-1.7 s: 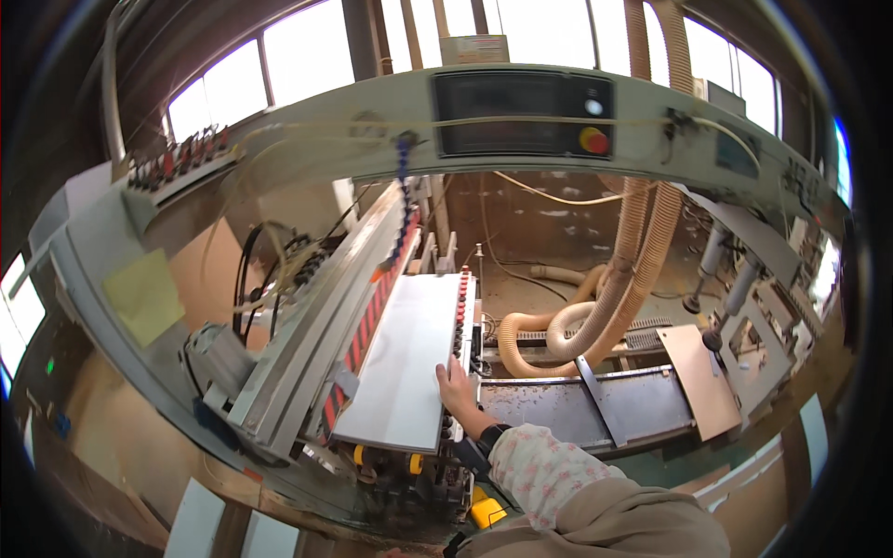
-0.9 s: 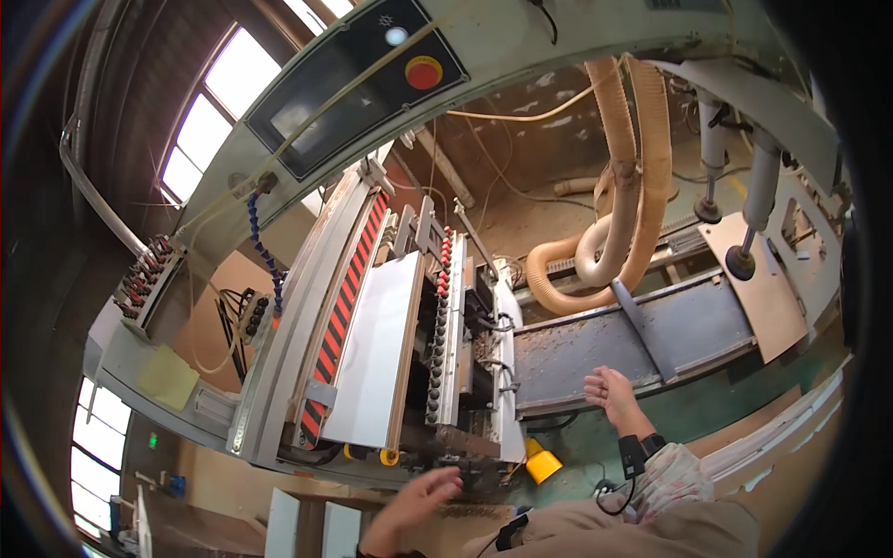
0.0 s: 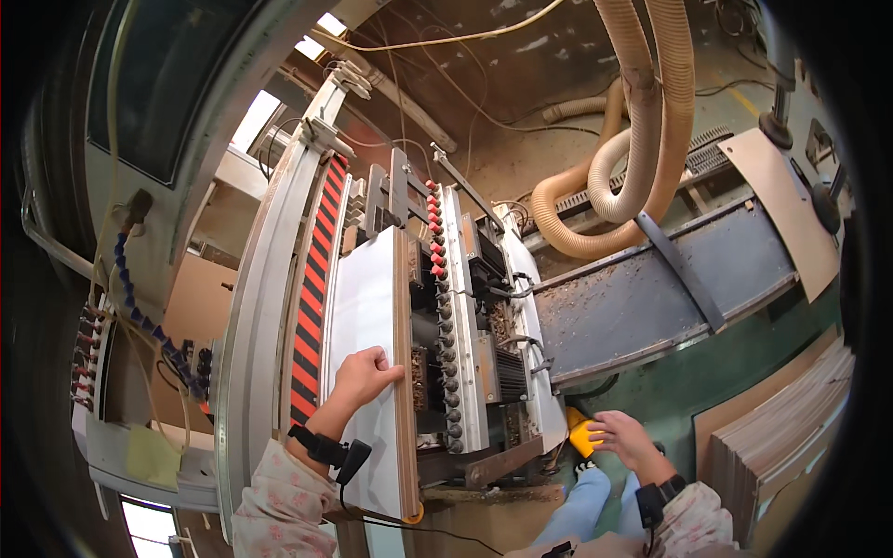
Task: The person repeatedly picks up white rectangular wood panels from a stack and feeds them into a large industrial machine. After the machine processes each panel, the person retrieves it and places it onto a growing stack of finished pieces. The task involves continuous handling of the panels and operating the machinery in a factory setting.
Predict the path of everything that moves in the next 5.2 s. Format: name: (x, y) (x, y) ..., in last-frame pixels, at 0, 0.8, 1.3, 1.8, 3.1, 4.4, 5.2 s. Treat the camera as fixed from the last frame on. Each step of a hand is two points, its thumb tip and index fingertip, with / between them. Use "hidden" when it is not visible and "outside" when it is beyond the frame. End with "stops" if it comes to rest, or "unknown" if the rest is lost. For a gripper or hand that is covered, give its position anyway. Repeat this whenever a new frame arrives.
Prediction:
white rectangular wood panel: (368, 363) (332, 364) (383, 407) stops
pair of white wood panels: hidden (375, 368) (486, 344) hidden hidden hidden hidden
left hand: (400, 371)/(378, 375) (331, 362)/(312, 363) (371, 357)/(362, 361) unknown
right hand: (608, 415)/(598, 418) (390, 350)/(400, 362) (498, 399)/(501, 385) unknown

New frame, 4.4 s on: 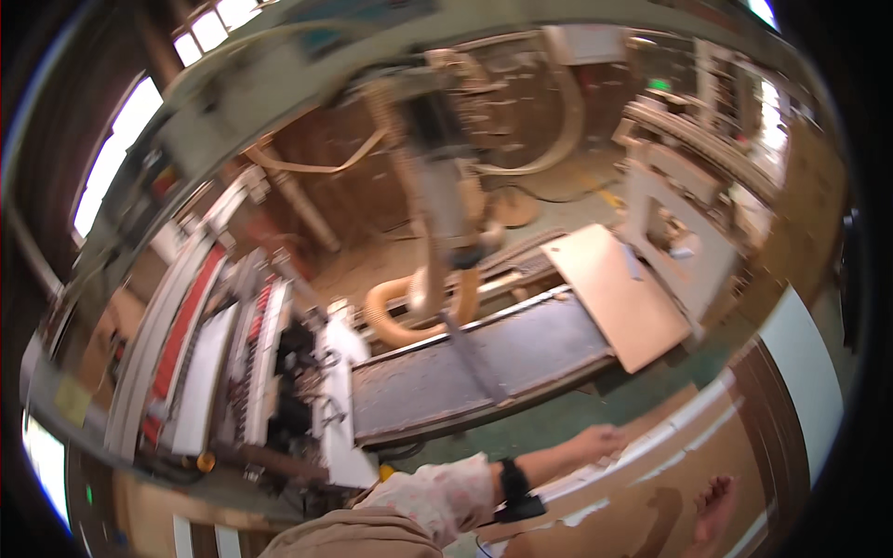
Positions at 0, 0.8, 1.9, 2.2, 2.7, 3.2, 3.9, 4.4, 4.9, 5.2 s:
white rectangular wood panel: (227, 543) (227, 543) outside outside outside (215, 549) (212, 436) (203, 393) (204, 386) (201, 385)
left hand: (625, 442)/(626, 439) outside outside outside outside outside (216, 526)/(228, 521) (199, 474)/(206, 474) (190, 463)/(202, 465) (189, 465)/(201, 465)
right hand: (734, 481)/(726, 475) (254, 500)/(259, 506) (251, 537)/(252, 532) (252, 536)/(253, 530) (245, 550)/(248, 549) outside (239, 401)/(249, 394) (229, 365)/(244, 349) (234, 344)/(248, 343) (224, 346)/(238, 340)

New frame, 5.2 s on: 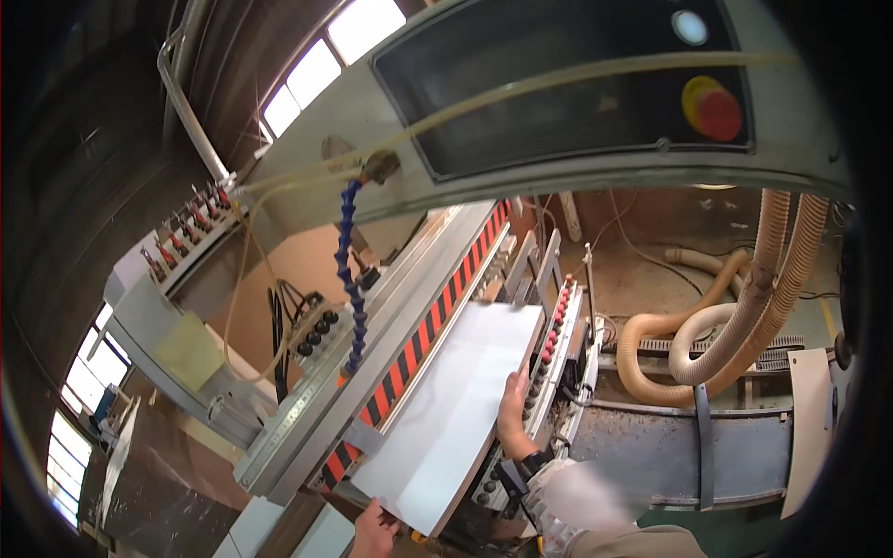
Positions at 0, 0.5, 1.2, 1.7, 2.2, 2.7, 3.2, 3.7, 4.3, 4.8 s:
white rectangular wood panel: (449, 407) (440, 447) (440, 447) (440, 447) (440, 447) (440, 447) (440, 447) (440, 447) (440, 447) hidden
white rectangular wood panel: (325, 536) (325, 536) (325, 536) (327, 554) (328, 553) (329, 554) outside outside (453, 451) (450, 409)
left hand: (375, 500)/(389, 499) (392, 517)/(399, 514) outside outside outside outside outside outside (384, 554)/(380, 543) (394, 508)/(403, 503)
right hand: (515, 371)/(527, 361) (528, 405)/(537, 376) outside outside outside outside outside outside (501, 431)/(525, 411) (493, 385)/(524, 369)

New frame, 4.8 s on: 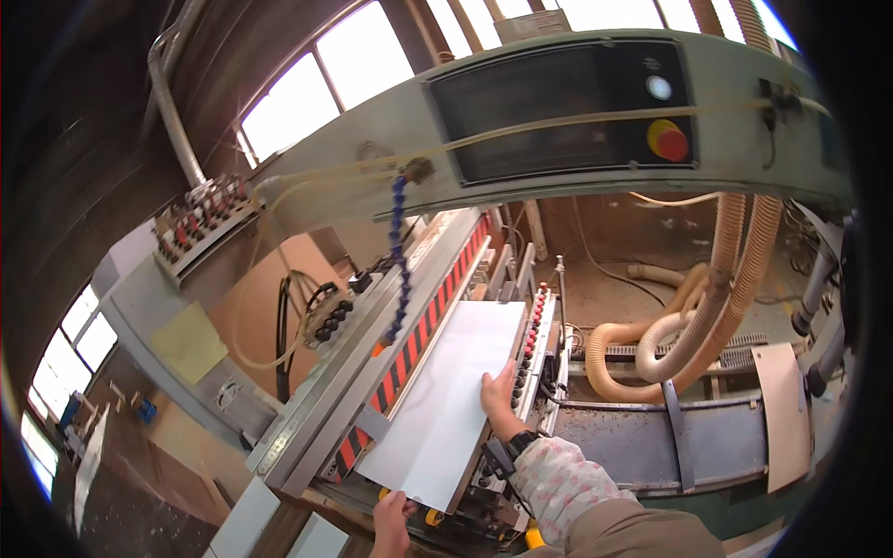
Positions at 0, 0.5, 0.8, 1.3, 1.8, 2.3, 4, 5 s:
white rectangular wood panel: (441, 433) (441, 433) (441, 433) (441, 433) (441, 433) (441, 433) (441, 433) (464, 388)
white rectangular wood panel: (446, 398) (456, 403) (456, 405) (466, 399) (462, 393) (462, 393) (456, 383) (483, 366)
left hand: (401, 494)/(408, 489) (439, 476)/(444, 478) (438, 483)/(434, 472) (403, 551)/(417, 552) outside (502, 549)/(508, 544) (450, 392)/(446, 374) (449, 391)/(451, 392)
right hand: (485, 375)/(513, 360) (523, 396)/(519, 382) (506, 412)/(505, 403) (515, 398)/(517, 383) (513, 415)/(510, 409) (638, 431)/(618, 434) (497, 426)/(485, 425) (480, 377)/(474, 384)

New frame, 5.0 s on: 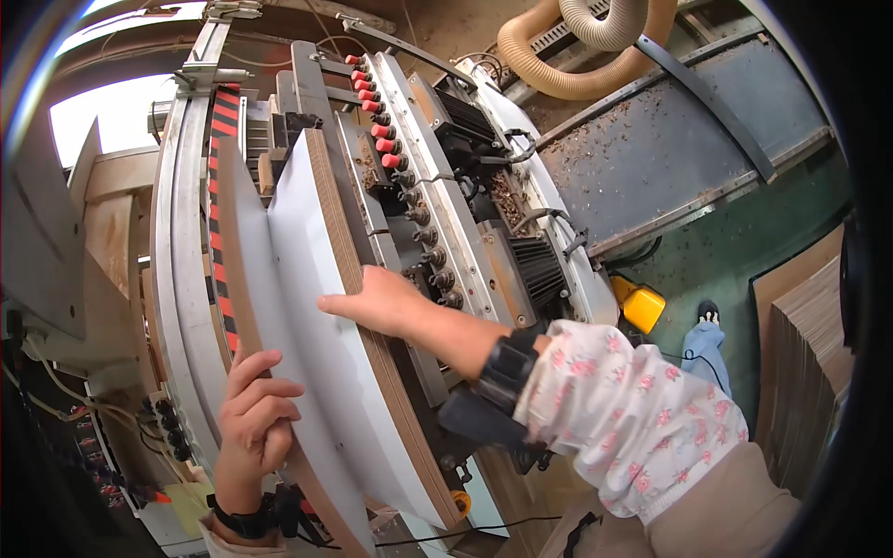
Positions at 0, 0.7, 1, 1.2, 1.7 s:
white rectangular wood panel: (342, 328) (822, 290) hidden hidden hidden
white rectangular wood panel: (272, 349) (310, 191) hidden hidden hidden
left hand: (280, 422)/(285, 418) (385, 347)/(392, 337) unknown
right hand: (329, 312)/(359, 297) (802, 443)/(801, 382) unknown

